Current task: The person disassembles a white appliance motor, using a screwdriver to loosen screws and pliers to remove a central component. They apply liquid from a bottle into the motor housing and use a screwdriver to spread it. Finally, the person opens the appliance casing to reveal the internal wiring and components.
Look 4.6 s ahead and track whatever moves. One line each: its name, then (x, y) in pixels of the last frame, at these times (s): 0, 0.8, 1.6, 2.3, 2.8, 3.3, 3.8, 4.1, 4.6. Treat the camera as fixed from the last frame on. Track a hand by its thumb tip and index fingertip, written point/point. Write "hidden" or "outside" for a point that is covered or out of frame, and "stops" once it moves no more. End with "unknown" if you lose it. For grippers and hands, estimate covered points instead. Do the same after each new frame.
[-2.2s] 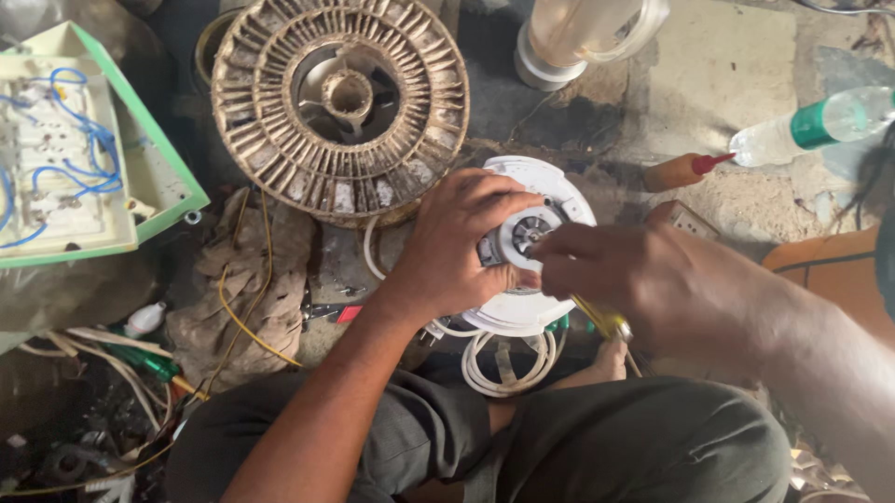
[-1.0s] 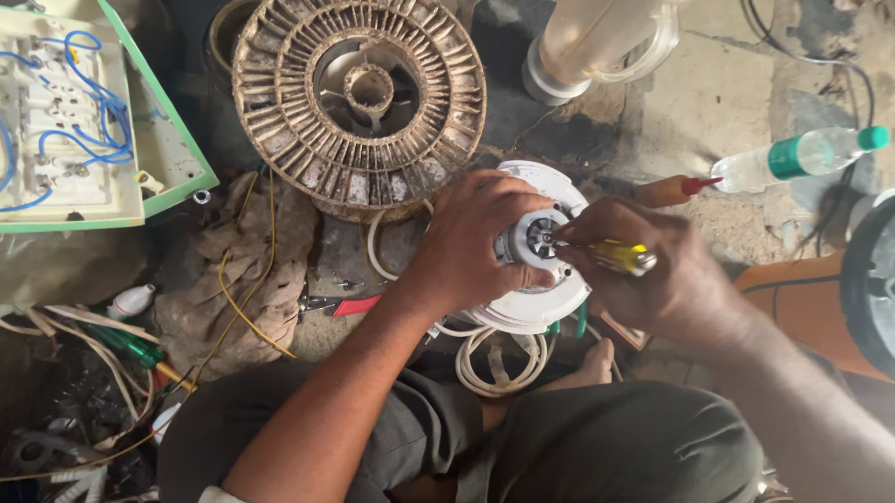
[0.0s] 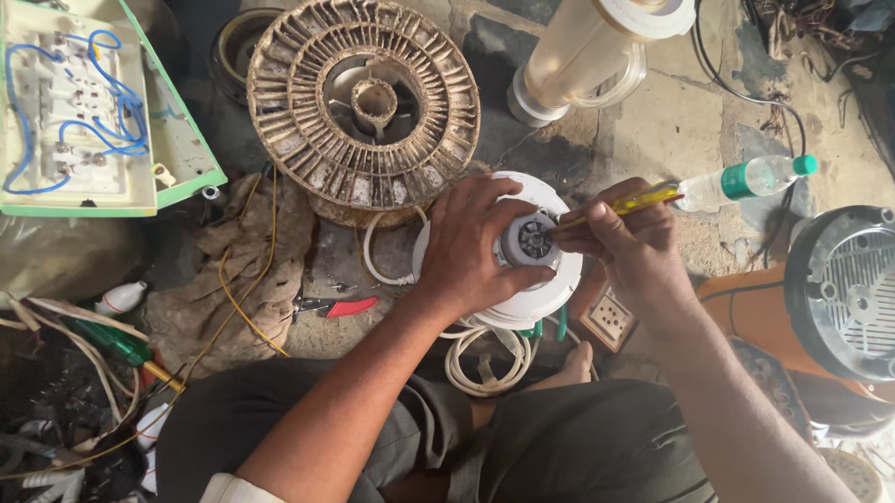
yellow tester screwdriver: (624, 207) (630, 212) (613, 206) (613, 267) (585, 277) (575, 278) (570, 277) (581, 292) (621, 239)
left hand: (547, 280)/(532, 210) (550, 281)/(534, 210) (549, 281)/(536, 212) (547, 280)/(533, 208) (549, 281)/(537, 204) (551, 280)/(538, 205) (551, 279)/(536, 202) (560, 282)/(556, 230) (461, 197)/(460, 196)
right hand: (598, 207)/(596, 205) (595, 215)/(599, 209) (571, 215)/(581, 212) (603, 264)/(603, 261) (603, 282)/(596, 274) (580, 294)/(587, 281) (573, 293)/(576, 285) (587, 307)/(587, 296) (638, 256)/(648, 255)

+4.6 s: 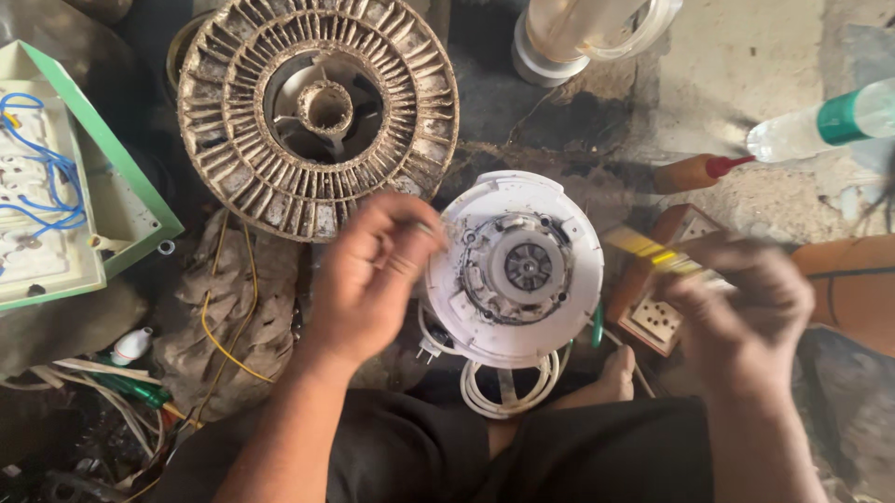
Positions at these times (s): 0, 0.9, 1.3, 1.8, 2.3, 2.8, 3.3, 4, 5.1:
yellow tester screwdriver: (657, 254) (660, 219) (653, 219) (637, 218) (618, 218) (607, 220) (598, 222) (608, 220) (590, 225)
small metal nut: (422, 228) (433, 203) (428, 200) (413, 196) (396, 187) (392, 183) hidden hidden hidden
left hand: (426, 236)/(430, 231) (424, 206)/(430, 185) (430, 207)/(417, 200) (421, 204)/(418, 175) (395, 195)/(391, 160) (385, 192)/(396, 163) (350, 264)/(348, 255) (305, 337)/(304, 334) (509, 307)/(509, 225)
right hand: (681, 277)/(695, 275) (697, 242)/(656, 215) (692, 242)/(653, 216) (674, 246)/(646, 222) (645, 240)/(628, 224) (628, 239)/(617, 222) (617, 238)/(609, 224) (627, 233)/(619, 218) (595, 232)/(591, 222)

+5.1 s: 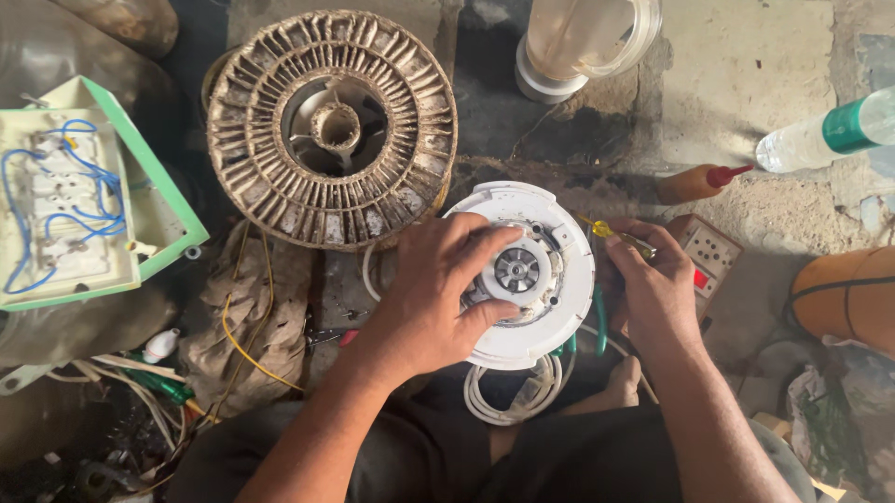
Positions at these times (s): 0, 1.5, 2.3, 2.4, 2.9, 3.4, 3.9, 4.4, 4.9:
white mixer motor base: (515, 274) (516, 276) (515, 276) (512, 276) (501, 265) (501, 273) (507, 259) (502, 263) (495, 262)
green-handled long-nose pliers: (598, 310) (598, 310) (598, 310) (598, 310) (598, 310) (571, 279) (679, 357) (646, 374) (630, 339)
left hand: (518, 317)/(515, 235) (516, 326)/(494, 242) (512, 322)/(497, 233) (510, 321)/(505, 233) (503, 292)/(495, 240) (504, 299)/(505, 237) (511, 277)/(512, 230) (508, 279)/(507, 239) (507, 282)/(504, 241)
right hand: (615, 239)/(612, 229) (611, 239)/(611, 225) (611, 237)/(609, 224) (609, 238)/(608, 225) (585, 263)/(587, 222) (556, 292)/(562, 289) (649, 356)/(647, 325) (646, 371)/(626, 331) (645, 339)/(621, 299)

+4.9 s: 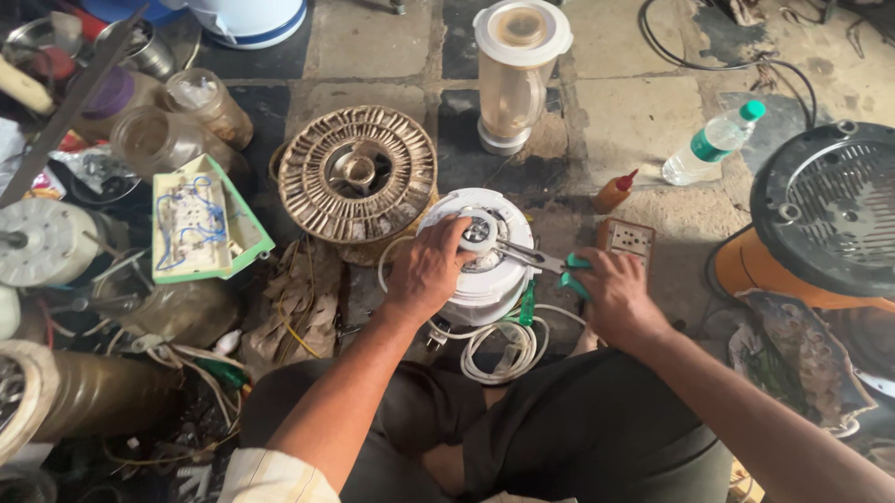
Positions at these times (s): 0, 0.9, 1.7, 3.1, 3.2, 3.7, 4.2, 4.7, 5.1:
white mixer motor base: (477, 254) (483, 250) (486, 249) (460, 252) (455, 254) (457, 253) (451, 255) (465, 250) (460, 244)
green-handled long-nose pliers: (555, 265) (557, 266) (563, 265) (555, 253) (549, 261) (535, 266) (504, 254) (535, 270) (510, 249)
left hand: (477, 251)/(468, 217) (483, 255)/(462, 197) (492, 249)/(470, 205) (415, 238)/(407, 199) (412, 242)/(404, 203) (410, 242)/(405, 203) (413, 248)/(405, 205) (437, 247)/(424, 202) (428, 241)/(419, 197)
right hand: (599, 302)/(573, 272) (587, 311)/(565, 278) (590, 301)/(568, 269) (532, 299)/(522, 273) (530, 304)/(519, 283) (549, 312)/(532, 283) (530, 300)/(510, 278) (565, 314)/(546, 289) (545, 294)/(539, 280)

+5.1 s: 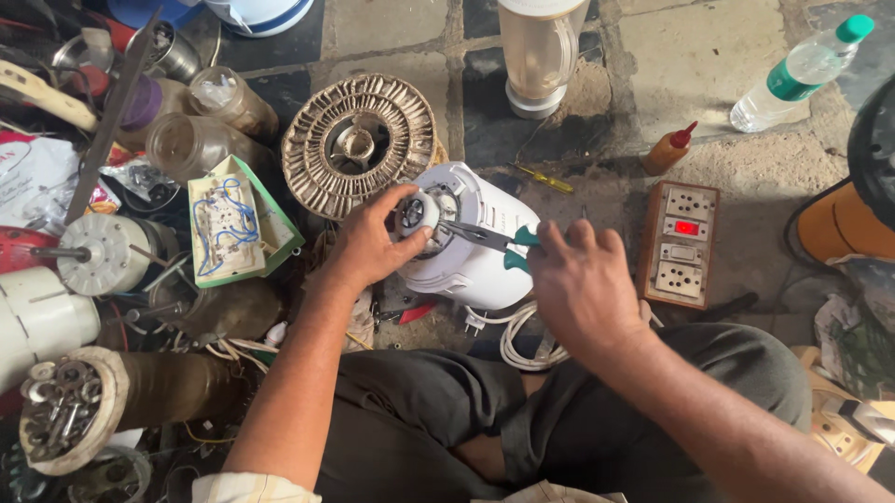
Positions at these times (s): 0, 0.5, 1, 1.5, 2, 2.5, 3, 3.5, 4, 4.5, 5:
white mixer motor base: (464, 233) (478, 230) (479, 227) (470, 219) (467, 216) (465, 214) (464, 213) (462, 210) (452, 203) (462, 212) (460, 208)
green-handled long-nose pliers: (501, 242) (547, 230) (569, 240) (574, 238) (589, 238) (609, 225) (608, 225) (610, 225) (610, 221) (613, 224) (623, 208)
left hand: (430, 233)/(419, 187) (458, 233)/(441, 186) (490, 234)/(454, 182) (490, 229)/(459, 187) (494, 230)/(444, 213) (484, 238)/(455, 190) (488, 239)/(450, 191) (485, 231)/(450, 181) (435, 210)/(415, 176) (483, 232)/(452, 186) (466, 231)/(451, 185)
right hand: (556, 284)/(550, 270) (597, 261)/(571, 237) (611, 277)/(586, 247) (605, 267)/(587, 242) (620, 263)/(599, 240) (635, 256)/(614, 227) (635, 255)/(615, 228) (637, 257)/(620, 232) (638, 257)/(621, 228) (640, 257)/(622, 229) (633, 236)/(653, 206)

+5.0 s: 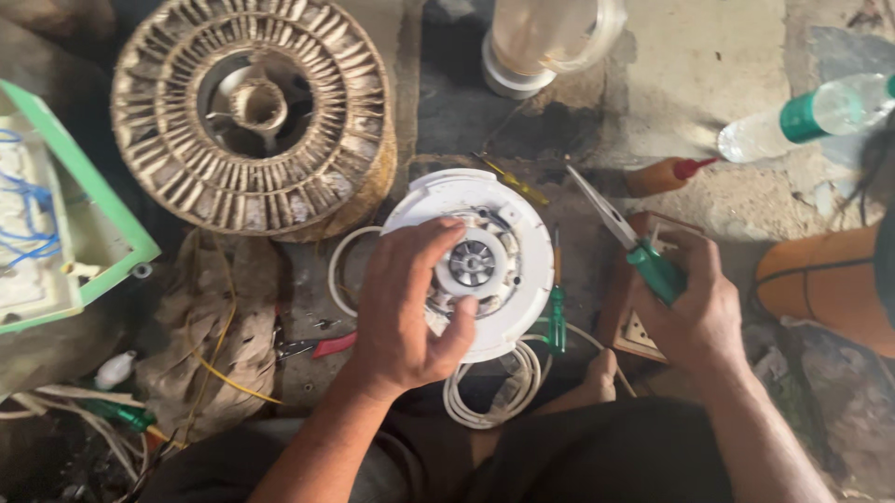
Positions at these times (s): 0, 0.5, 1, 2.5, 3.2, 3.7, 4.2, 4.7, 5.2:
green-handled long-nose pliers: (631, 240) (595, 269) (588, 252) (591, 257) (594, 258) (594, 256) (594, 253) (595, 253) (645, 244)
left hand: (472, 300)/(457, 226) (494, 300)/(454, 224) (481, 299)/(455, 225) (483, 298)/(458, 228) (500, 308)/(457, 226) (500, 317)/(466, 226) (496, 318)/(480, 245) (493, 319)/(475, 247) (503, 320)/(461, 229)
right hand: (641, 281)/(666, 246) (571, 300)/(590, 287) (572, 273)/(592, 256) (576, 276)/(597, 260) (578, 277)/(599, 262) (580, 276)/(599, 261) (580, 274)/(601, 256) (581, 275)/(602, 256) (638, 281)/(677, 247)

